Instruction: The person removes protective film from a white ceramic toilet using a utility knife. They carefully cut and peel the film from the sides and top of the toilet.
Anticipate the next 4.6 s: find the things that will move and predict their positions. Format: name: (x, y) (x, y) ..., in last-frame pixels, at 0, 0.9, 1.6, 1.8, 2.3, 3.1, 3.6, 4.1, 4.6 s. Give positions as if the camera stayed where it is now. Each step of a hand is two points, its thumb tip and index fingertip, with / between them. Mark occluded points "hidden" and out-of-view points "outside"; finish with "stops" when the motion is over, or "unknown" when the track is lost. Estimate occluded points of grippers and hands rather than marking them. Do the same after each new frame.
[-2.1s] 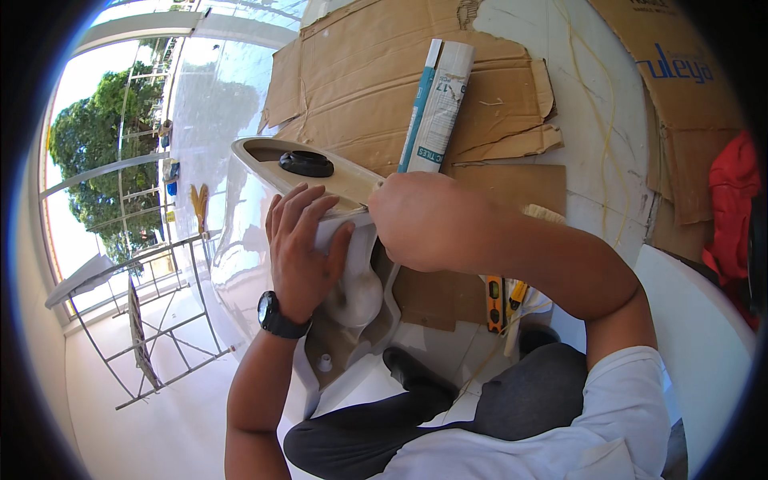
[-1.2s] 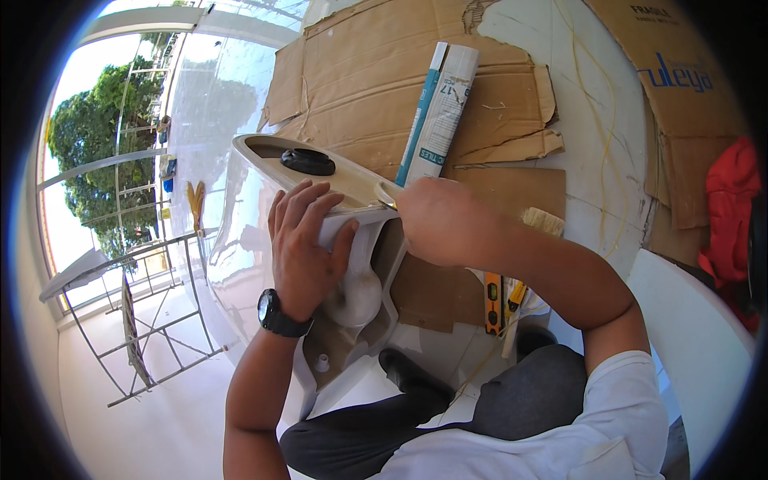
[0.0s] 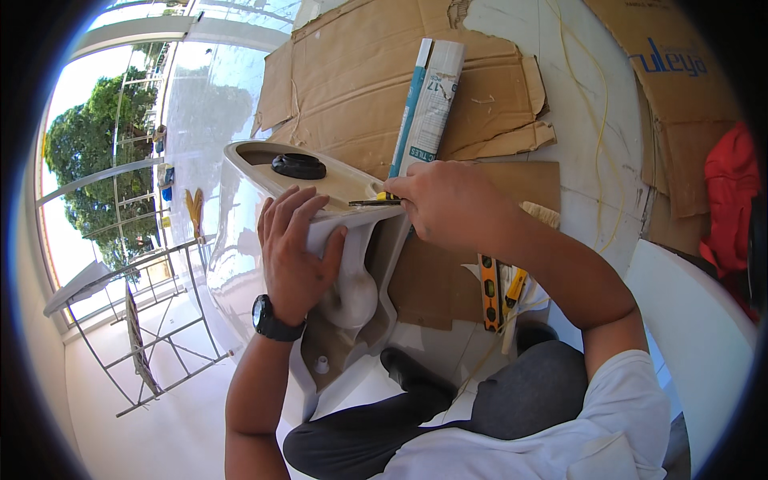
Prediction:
yellow and black utility knife: (389, 198) (407, 213) (413, 201) (413, 206) (426, 202) (411, 195) (414, 196) (418, 197) (425, 195)
right hand: (415, 208)/(401, 193) (419, 224)/(405, 203) (424, 209)/(410, 196) (434, 218)/(416, 202) (442, 213)/(431, 199) (428, 213)/(424, 205) (429, 211)/(423, 201) (428, 211)/(428, 207) (424, 206)/(422, 203)

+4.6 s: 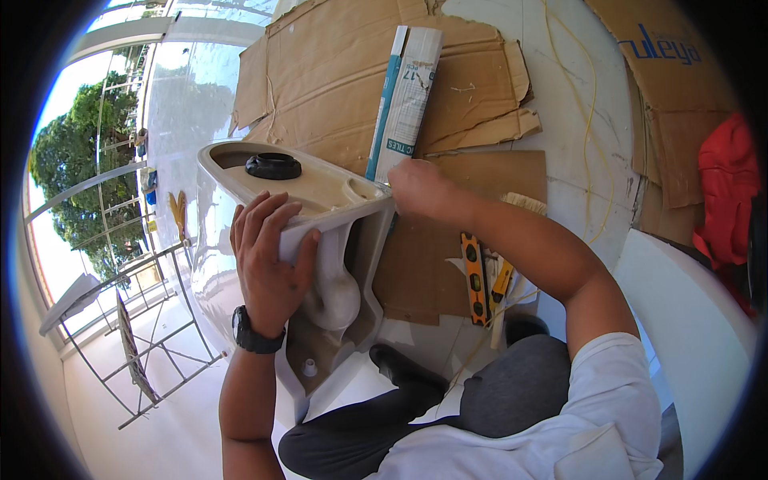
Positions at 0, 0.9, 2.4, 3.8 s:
yellow and black utility knife: (405, 189) (420, 184) (413, 200) (397, 240)
right hand: (405, 200)/(403, 197) (386, 179)/(394, 174) (426, 210)/(423, 203) (391, 231)/(393, 216)

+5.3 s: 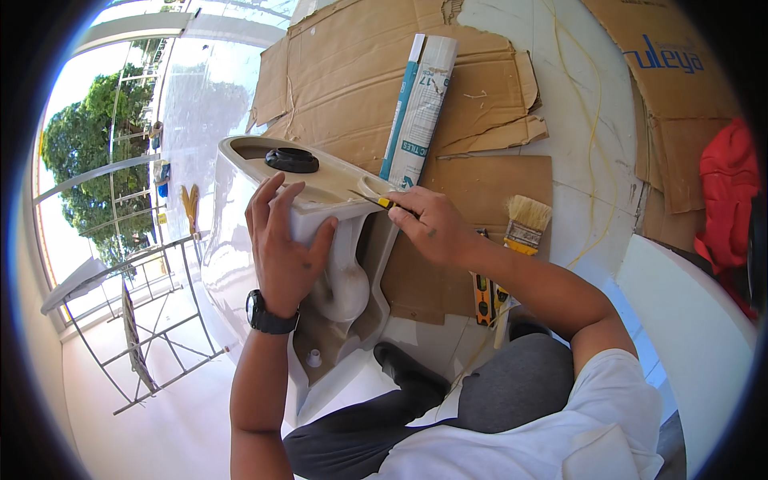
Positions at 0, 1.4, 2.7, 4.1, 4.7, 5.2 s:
yellow and black utility knife: (390, 204) (389, 199) (459, 174) (471, 166) stops
left hand: (325, 224)/(299, 186) (325, 225)/(306, 190) (386, 202)/(377, 205) (440, 248)/(431, 236) (402, 200)/(392, 192) (405, 197)/(403, 201)
right hand: (400, 217)/(391, 201) (397, 213)/(407, 217) (462, 178)/(470, 181) (482, 173)/(480, 169) (481, 166)/(481, 166) (481, 165)/(481, 166)

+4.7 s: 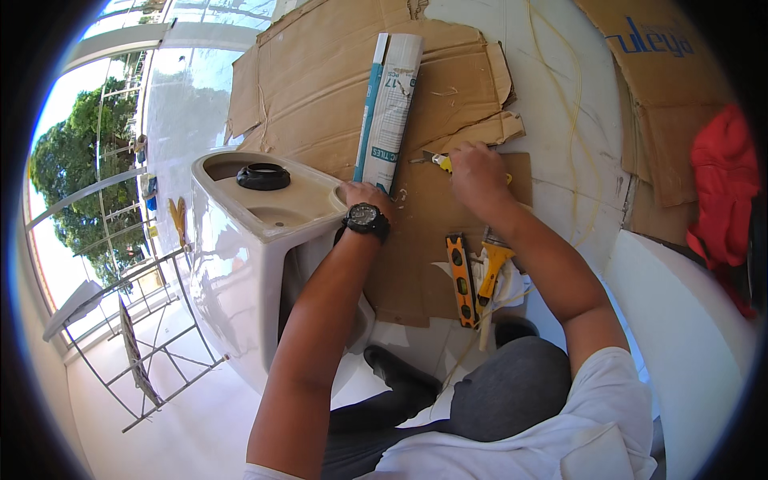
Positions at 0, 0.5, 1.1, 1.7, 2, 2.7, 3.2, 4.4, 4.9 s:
yellow and black utility knife: (445, 162) (445, 162) (445, 162) (414, 202) (404, 205) (388, 200) (387, 200) (373, 195) (374, 194)
left hand: (379, 205)/(369, 196) (381, 202)/(379, 206) (373, 203)/(364, 185) (414, 257)/(410, 247) (402, 241)/(356, 227) (390, 209)/(359, 204) (388, 206)/(356, 204) (399, 209)/(361, 203) (401, 209)/(361, 203)
right hand: (457, 165)/(457, 165) (457, 165)/(457, 166) (456, 173)/(458, 164) (416, 211)/(405, 195) (402, 213)/(396, 200) (393, 206)/(385, 201) (391, 202)/(384, 197) (382, 198)/(374, 195) (376, 196)/(375, 193)

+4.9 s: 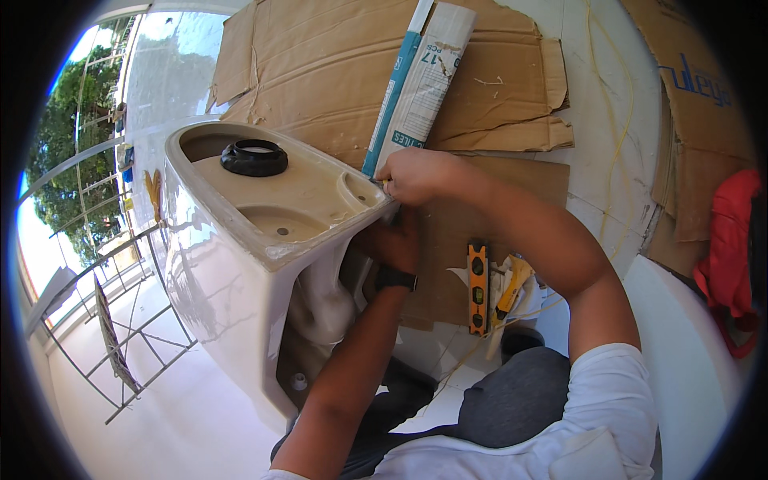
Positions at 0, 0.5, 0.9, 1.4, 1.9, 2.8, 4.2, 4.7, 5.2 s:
yellow and black utility knife: (384, 182) (376, 179) (377, 179) hidden hidden (382, 172) (370, 223) (378, 210) (407, 205)
left hand: (413, 202)/(366, 191) (413, 203)/(365, 193) (412, 204)/(367, 193) (416, 206)/(366, 196) (416, 205)/(377, 193) (414, 208)/(363, 196) (417, 223)/(386, 196) (410, 210)/(373, 193) (407, 216)/(367, 197)
right hand: (388, 187)/(384, 181) (386, 184)/(377, 178) (386, 184)/(380, 180) (376, 179)/(376, 177) (372, 175)/(372, 174) (366, 167)/(376, 174) (391, 221)/(396, 231) (378, 206)/(399, 222) (361, 205)/(398, 211)

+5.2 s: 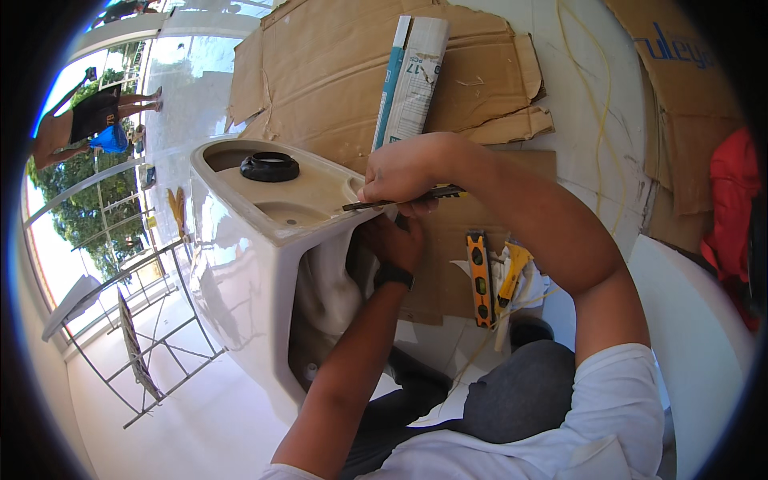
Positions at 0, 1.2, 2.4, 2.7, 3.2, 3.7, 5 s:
yellow and black utility knife: (402, 199) (382, 204) (364, 215) (361, 216) (392, 211) (368, 166) (362, 182)
left hand: (413, 217)/(375, 201) (415, 221)/(379, 198) (422, 224)/(392, 201) (426, 224)/(389, 197) (419, 227)/(374, 200) (419, 228)/(366, 203) (421, 226)/(373, 201)
right hand: (360, 201)/(396, 206) (381, 202)/(403, 216) (380, 211)/(392, 222) (377, 213)/(390, 220) (374, 202)/(391, 214) (366, 182)/(381, 175) (361, 197)/(355, 191)

